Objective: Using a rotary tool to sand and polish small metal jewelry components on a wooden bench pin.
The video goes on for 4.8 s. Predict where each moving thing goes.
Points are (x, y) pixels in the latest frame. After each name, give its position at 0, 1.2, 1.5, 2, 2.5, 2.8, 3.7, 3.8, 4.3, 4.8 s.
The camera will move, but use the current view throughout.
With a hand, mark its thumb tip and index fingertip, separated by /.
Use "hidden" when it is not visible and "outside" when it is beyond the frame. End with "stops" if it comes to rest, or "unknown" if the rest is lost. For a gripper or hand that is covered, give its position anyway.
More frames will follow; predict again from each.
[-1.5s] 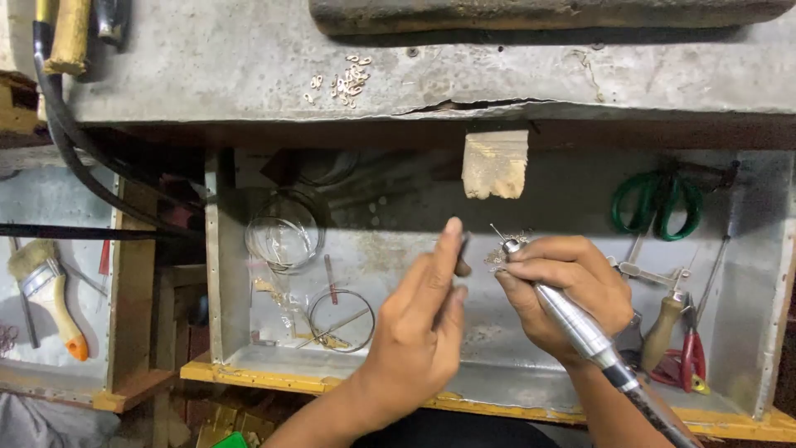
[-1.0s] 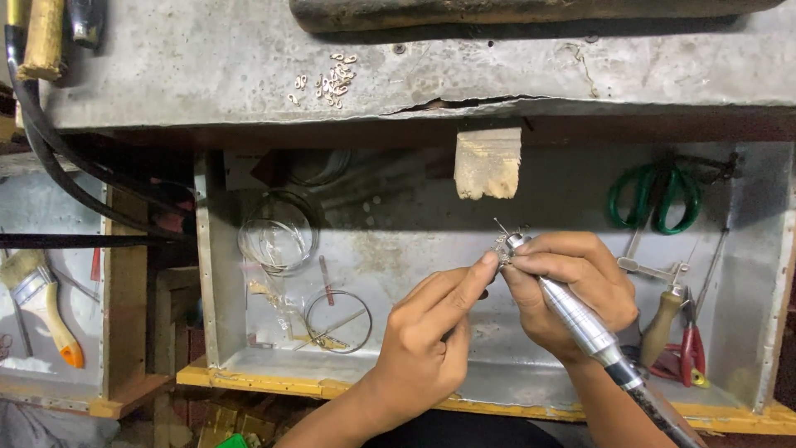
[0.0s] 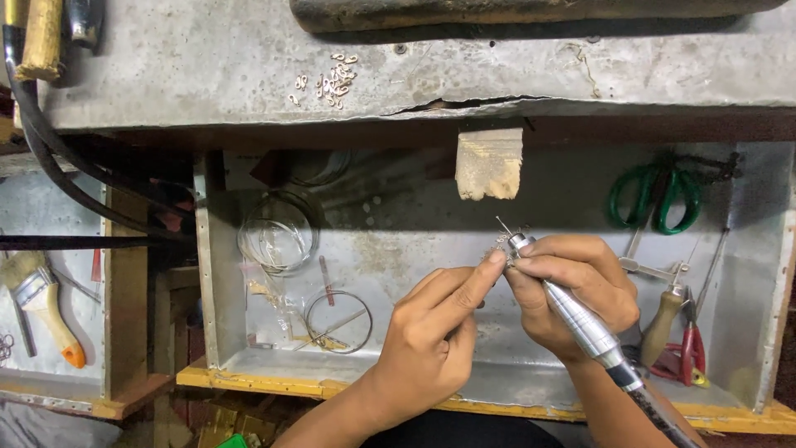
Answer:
silver rotary tool handpiece: (578, 317) (542, 269) (543, 267) (539, 261) (536, 261) (539, 263) (547, 270) stops
tiny metal jewelry clasp: (509, 261) (467, 171) (469, 169) (471, 169) stops
left hand: (461, 302)/(498, 261) (422, 200)/(454, 163) (421, 198)/(456, 160) (427, 196)/(459, 160) (428, 200)/(459, 161) stops
right hand: (508, 265)/(520, 263) (479, 235)/(525, 209) (474, 226)/(522, 214) (475, 220)/(523, 211) (472, 214)/(516, 204) (472, 213)/(518, 205) (480, 221)/(527, 204) (487, 223)/(527, 202) (492, 234)/(525, 198) (485, 217)/(529, 206)

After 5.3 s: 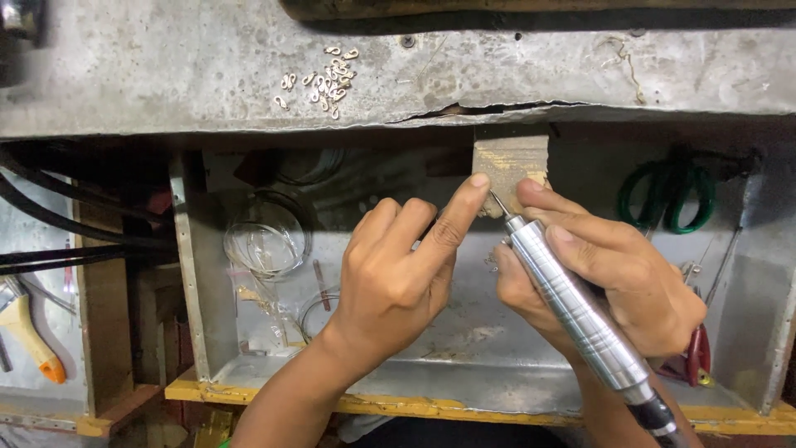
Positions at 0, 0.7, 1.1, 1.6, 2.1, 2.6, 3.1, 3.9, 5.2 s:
silver rotary tool handpiece: (578, 309) (606, 325) (621, 337) (694, 321) (648, 321) (596, 358) (622, 351) (623, 348) (577, 305)
small dark pliers: (419, 243) (349, 229) (246, 227) (462, 239) (492, 242) (437, 281) (452, 297) (525, 314) hidden
tiny metal jewelry clasp: (489, 189) (389, 147) hidden hidden hidden hidden hidden hidden hidden
tiny metal jewelry clasp: hidden hidden hidden hidden hidden (486, 319) (532, 305) (533, 301) (491, 191)
left hand: (438, 218)/(478, 181) (378, 222)/(367, 137) (271, 222)/(221, 80) (465, 264)/(461, 261) (464, 274)/(473, 278) (481, 323)/(478, 316) (480, 323)/(432, 222) (485, 314)/(525, 307) (435, 229)/(481, 181)
right hand: (508, 246)/(549, 242) (519, 280)/(570, 268) (523, 288)/(574, 275) (618, 277)/(662, 259) (566, 280)/(614, 263) (509, 319)/(502, 317) (535, 304)/(538, 299) (546, 306)/(539, 300) (502, 255)/(557, 238)

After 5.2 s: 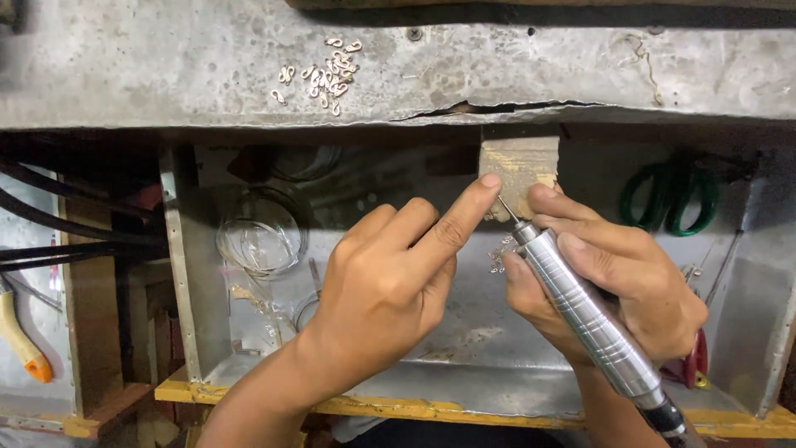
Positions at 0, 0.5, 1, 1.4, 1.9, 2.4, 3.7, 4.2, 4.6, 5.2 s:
silver rotary tool handpiece: (587, 314) (586, 314) (587, 314) (592, 316) (592, 314) (605, 320) (717, 328) (628, 341) (595, 377) (619, 361)
small dark pliers: hidden hidden hidden hidden hidden hidden (501, 208) (470, 247) (466, 308) (497, 390)
tiny metal jewelry clasp: hidden hidden hidden hidden hidden hidden hidden hidden (503, 327) (543, 306)
left hand: (438, 231)/(489, 183) (440, 229)/(488, 184) (442, 226)/(491, 184) (447, 226)/(493, 185) (444, 227)/(492, 185) (441, 228)/(488, 184) (466, 248)/(482, 247) (499, 278)/(496, 277) (456, 326)/(487, 315) (494, 365)/(539, 316)
right hand: (508, 258)/(569, 244) (514, 257)/(571, 244) (512, 259)/(566, 249) (511, 258)/(569, 250) (504, 243)/(564, 246) (506, 254)/(572, 250) (640, 273)/(688, 264) (545, 284)/(549, 294) (503, 329)/(511, 323) (546, 308)/(558, 307)

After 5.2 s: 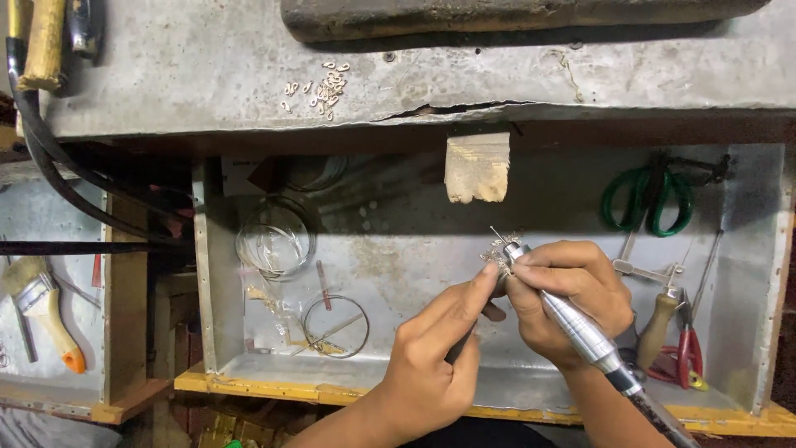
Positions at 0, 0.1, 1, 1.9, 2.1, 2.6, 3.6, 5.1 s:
silver rotary tool handpiece: (571, 316) (571, 316) (575, 313) (517, 268) (515, 266) (514, 265) (521, 265) (539, 272)
small dark pliers: (463, 339) (458, 340) (421, 313) hidden hidden hidden hidden (315, 202)
tiny metal jewelry clasp: (504, 270) (504, 270) hidden (452, 171) (454, 173) (454, 173) (456, 174) hidden
left hand: (465, 324)/(492, 269) (464, 323)/(493, 269) (456, 283)/(461, 231) (409, 211)/(441, 162) (411, 211)/(442, 163) (414, 207)/(443, 165) (414, 207)/(445, 165) (339, 180)/(329, 105)
right hand: (509, 274)/(519, 274) (509, 276)/(519, 275) (522, 274)/(541, 266) (456, 228)/(495, 211) (455, 222)/(493, 208) (454, 226)/(491, 206) (465, 226)/(500, 208) (468, 227)/(510, 220)

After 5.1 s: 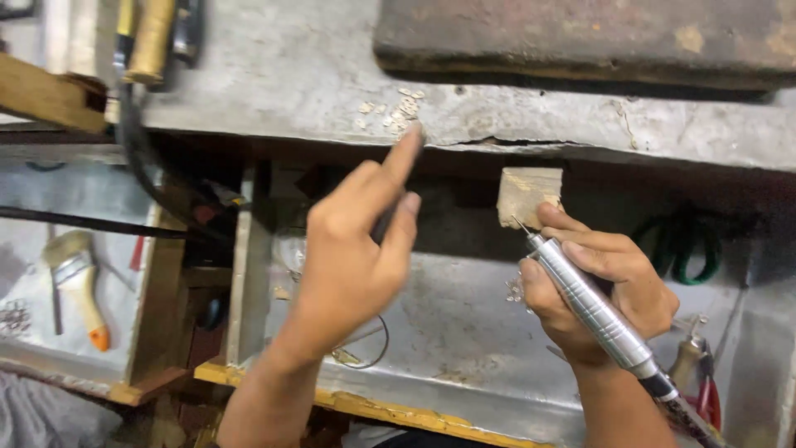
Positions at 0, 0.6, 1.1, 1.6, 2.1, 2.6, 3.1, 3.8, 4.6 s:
silver rotary tool handpiece: (590, 304) (685, 334) (666, 326) (593, 334) (593, 337) (624, 341) (627, 340) (644, 329) (570, 291)
small dark pliers: (388, 214) (436, 254) (514, 266) (481, 290) (503, 314) (545, 308) hidden hidden hidden
tiny metal jewelry clasp: hidden hidden hidden (517, 299) (533, 311) (556, 297) (558, 295) (537, 252) (511, 200)
left hand: (410, 197)/(416, 130) (456, 289)/(458, 282) (488, 286)/(487, 301) (501, 290)/(502, 291) (521, 303)/(503, 317) (508, 322)/(545, 293) (507, 319)/(551, 293) (478, 237)/(507, 190) (465, 231)/(502, 191)
right hand: (520, 254)/(565, 252) (626, 284)/(655, 286) (604, 286)/(638, 280) (529, 297)/(528, 290) (525, 308)/(521, 304) (568, 301)/(565, 300) (562, 299)/(562, 297) (561, 289)/(617, 281) (511, 248)/(555, 237)

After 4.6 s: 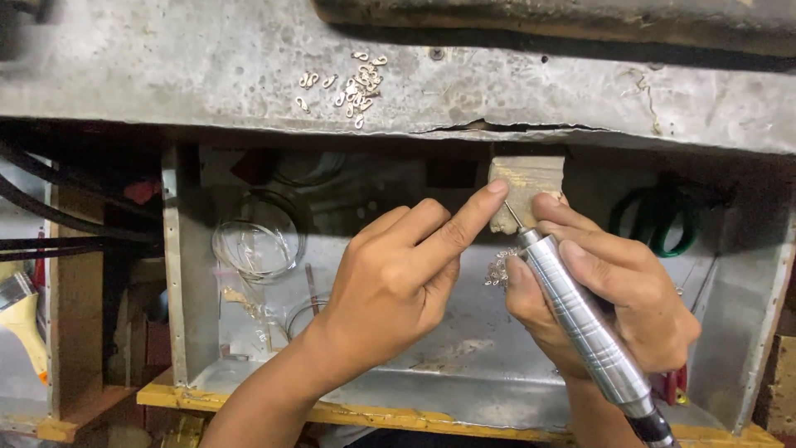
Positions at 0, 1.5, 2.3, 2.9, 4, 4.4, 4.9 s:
silver rotary tool handpiece: (583, 319) (587, 319) (606, 324) (668, 350) (629, 341) (578, 377) (616, 364)
small dark pliers: hidden hidden hidden (345, 238) (464, 247) (438, 296) (485, 344)
left hand: (447, 237)/(495, 190) (448, 233)/(498, 192) (442, 238)/(480, 184) (386, 273)/(393, 203) (486, 279)/(486, 275) (485, 318)/(487, 318) (496, 361)/(486, 277)
right hand: (505, 259)/(565, 252) (510, 245)/(563, 249) (521, 257)/(581, 260) (587, 294)/(634, 281) (558, 289)/(575, 293) (491, 340)/(505, 330) (533, 315)/(546, 316)

